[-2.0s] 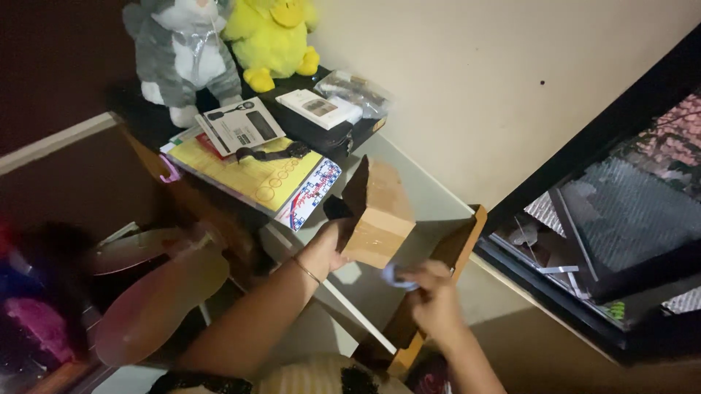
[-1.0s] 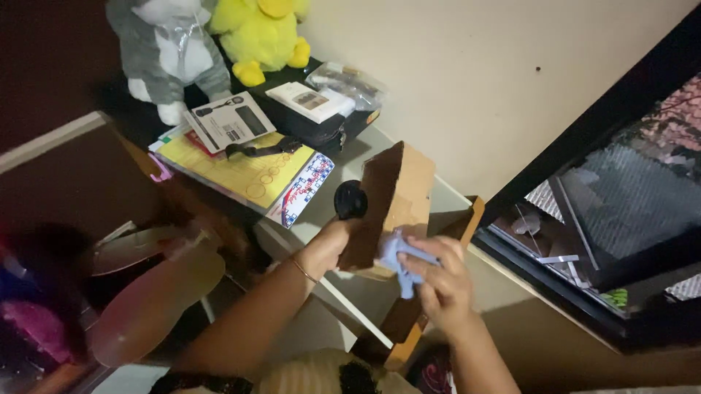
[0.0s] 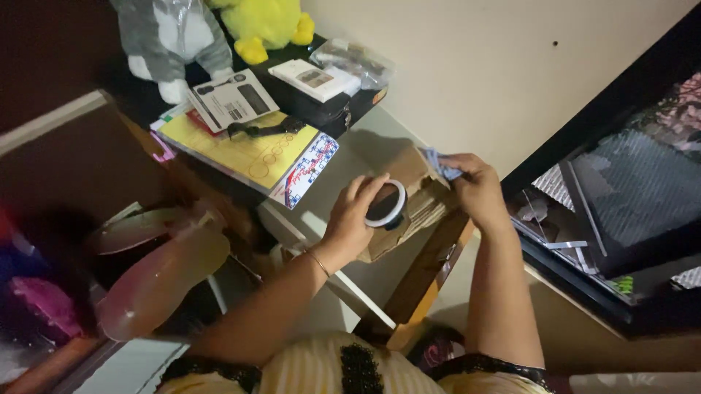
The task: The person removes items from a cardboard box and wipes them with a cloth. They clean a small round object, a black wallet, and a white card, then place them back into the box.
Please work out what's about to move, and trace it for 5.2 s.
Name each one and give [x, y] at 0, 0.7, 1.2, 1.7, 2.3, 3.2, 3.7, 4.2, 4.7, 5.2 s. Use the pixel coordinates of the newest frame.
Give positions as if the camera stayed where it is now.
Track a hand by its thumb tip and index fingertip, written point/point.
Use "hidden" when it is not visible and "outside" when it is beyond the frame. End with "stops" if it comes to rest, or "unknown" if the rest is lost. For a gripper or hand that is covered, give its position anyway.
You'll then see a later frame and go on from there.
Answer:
blue cloth: [440, 164] [404, 210] [457, 223] [411, 242] [396, 219] [391, 227] [394, 233] [383, 237] [386, 221] [389, 202]
brown cardboard box: [405, 199] [348, 221] [347, 183] [336, 179] [335, 171] [342, 182] [349, 191] [353, 188] [355, 178] [368, 190]
round black and white clip-on ring light: [384, 204] [403, 232] [355, 181] [344, 182] [340, 177] [344, 180] [360, 183] [403, 194] [411, 186] [409, 185]
left hand: [371, 219]/[387, 174] [376, 239]/[400, 220] [354, 201]/[353, 172] [350, 203]/[336, 173] [378, 249]/[380, 242] [373, 261]/[373, 253] [375, 260]/[368, 255] [374, 260]/[370, 254] [373, 261]/[369, 255] [375, 252]/[364, 251]
right hand: [455, 185]/[436, 163] [426, 213]/[400, 205] [470, 220]/[463, 208] [403, 212]/[413, 216] [389, 196]/[390, 198] [376, 207]/[385, 207] [389, 215]/[393, 217] [376, 216]/[385, 213] [385, 201]/[385, 199] [384, 205]/[391, 182]

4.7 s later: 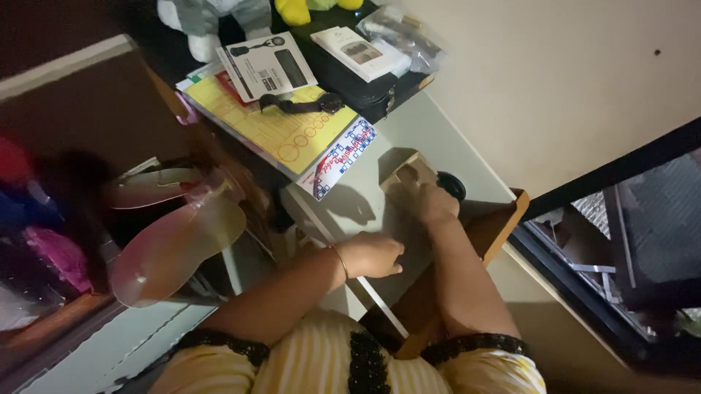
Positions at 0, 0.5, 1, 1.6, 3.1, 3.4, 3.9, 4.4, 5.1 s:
blue cloth: [418, 221] [427, 204] [418, 211] [445, 182] [489, 184] [476, 184] [435, 172] [478, 180] [480, 185]
brown cardboard box: [407, 183] [445, 217] stops
flat white printed package: [355, 53] [355, 53] [355, 53] [355, 53] [433, 181] [425, 179] [416, 164] [426, 186] [418, 173]
left hand: [400, 264]/[396, 255] [404, 254]/[390, 250] [415, 224]/[402, 196] [441, 231]/[461, 194] [417, 179]/[413, 165] [410, 179]/[402, 165] [402, 177]/[395, 155] [405, 192]/[398, 168] [394, 172]/[393, 147]
right hand: [420, 199]/[418, 195] [422, 207]/[433, 182] [429, 196]/[428, 181] [445, 193]/[458, 183] [480, 193]/[500, 194] [470, 191]/[491, 187] [433, 194]/[430, 177] [456, 183]/[477, 178] [480, 181]/[495, 182]

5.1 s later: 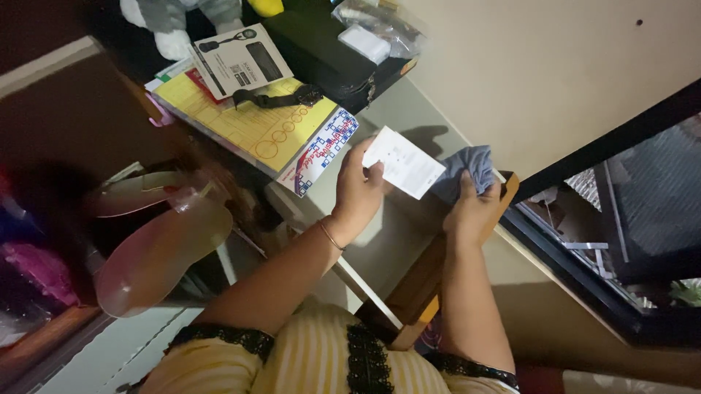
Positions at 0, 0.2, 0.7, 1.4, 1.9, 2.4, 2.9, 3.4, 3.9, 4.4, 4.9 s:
blue cloth: [467, 171] [455, 161] [457, 165] [394, 169] [451, 165] [373, 205] [406, 172] [388, 198] [421, 179] [406, 176] [405, 195]
flat white printed package: [403, 162] [406, 167] [415, 178] [396, 165] [399, 164] [374, 167] [387, 198] [380, 168] [386, 183] [389, 194] [380, 175]
left hand: [378, 163]/[376, 137] [384, 168]/[374, 147] [397, 171]/[389, 169] [383, 172]/[384, 165] [376, 159]/[370, 152] [350, 133]/[374, 128] [381, 139]/[417, 168] [349, 135]/[385, 125] [367, 137]/[400, 129] [387, 144]/[408, 135] [374, 140]/[382, 125]
right hand: [467, 167]/[481, 167] [451, 164]/[456, 160] [441, 169]/[460, 170] [396, 190]/[389, 168] [423, 176]/[447, 162] [377, 226]/[369, 200] [408, 183]/[405, 164] [386, 216]/[379, 207] [417, 192]/[420, 171] [407, 193]/[403, 181] [416, 196]/[406, 194]

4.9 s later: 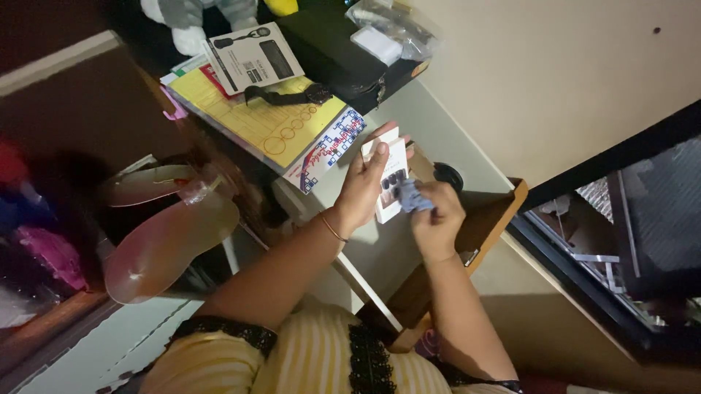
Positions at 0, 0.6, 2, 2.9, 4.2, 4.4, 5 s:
blue cloth: [413, 197] [402, 206] [466, 197] [454, 229] [446, 160] [444, 160] [409, 133]
flat white printed package: [389, 175] [383, 181] [443, 189] [460, 240] hidden hidden hidden
left hand: [384, 140]/[392, 125] [375, 137]/[380, 129] [404, 175]/[409, 158] [394, 174]/[402, 166] [408, 190]/[413, 183] [413, 196]/[419, 189] [398, 174]/[400, 168]
right hand: [425, 198]/[414, 196] [411, 215]/[400, 205] [461, 186]/[468, 182] [468, 208]/[470, 215] [469, 148]/[459, 146] [453, 155]/[450, 152] [411, 132]/[416, 114]

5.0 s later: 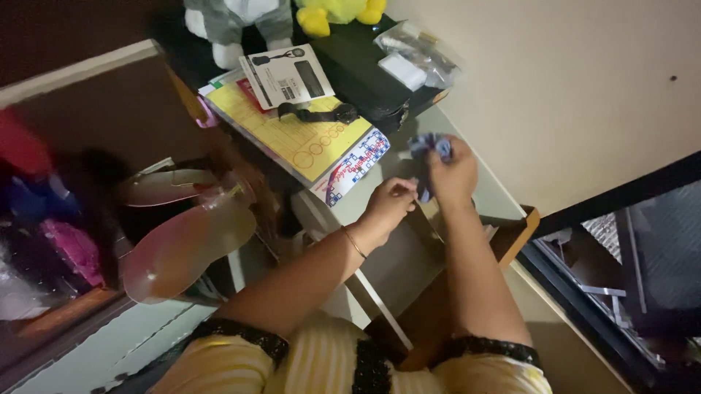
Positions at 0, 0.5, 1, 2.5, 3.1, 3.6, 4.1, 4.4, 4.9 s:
blue cloth: [428, 156] [412, 125] [412, 132] [551, 179] [396, 228] [462, 162] [437, 183] [395, 231] [494, 163]
black zip wallet: [365, 80] [365, 80] [372, 84] [443, 195] [433, 177] [436, 197] [434, 183] [441, 176] [443, 216]
left hand: [414, 195]/[417, 189] [415, 188]/[415, 184] [416, 181]/[410, 168] [435, 178]/[448, 182] [406, 163]/[433, 204] [426, 175]/[449, 201] [424, 159]/[449, 182] [415, 165]/[440, 196] [445, 183]/[460, 209]
right hand: [430, 155]/[436, 139] [411, 121]/[417, 101] [410, 137]/[413, 85] [528, 176]/[581, 180] [397, 261]/[388, 235] [458, 183]/[450, 163] [427, 209]/[429, 182] [386, 267]/[380, 242] [472, 174]/[490, 153]

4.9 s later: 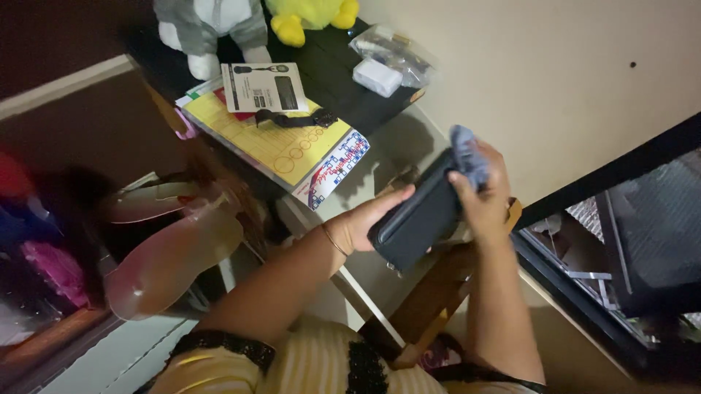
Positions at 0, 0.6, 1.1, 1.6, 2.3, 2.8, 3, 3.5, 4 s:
blue cloth: [469, 158] [518, 205] [372, 243] [432, 165] [364, 260] [432, 169] [419, 178] [364, 255] [427, 166]
black zip wallet: [422, 212] [462, 189] [408, 201] [400, 220] [403, 205] [397, 217] [396, 213] [402, 199] [394, 210]
left hand: [421, 180]/[438, 205] [394, 171]/[396, 179] [389, 165]/[428, 188] [403, 167]/[433, 204] [389, 161]/[431, 195] [399, 164]/[424, 191] [396, 161]/[420, 189] [385, 157]/[428, 188] [407, 175]/[418, 196]
right hand: [448, 170]/[465, 148] [489, 216]/[522, 199] [372, 271]/[360, 241] [424, 176]/[429, 151] [356, 295]/[346, 269] [427, 176]/[430, 152] [413, 199]/[416, 172] [357, 287]/[347, 261] [422, 171]/[434, 147]

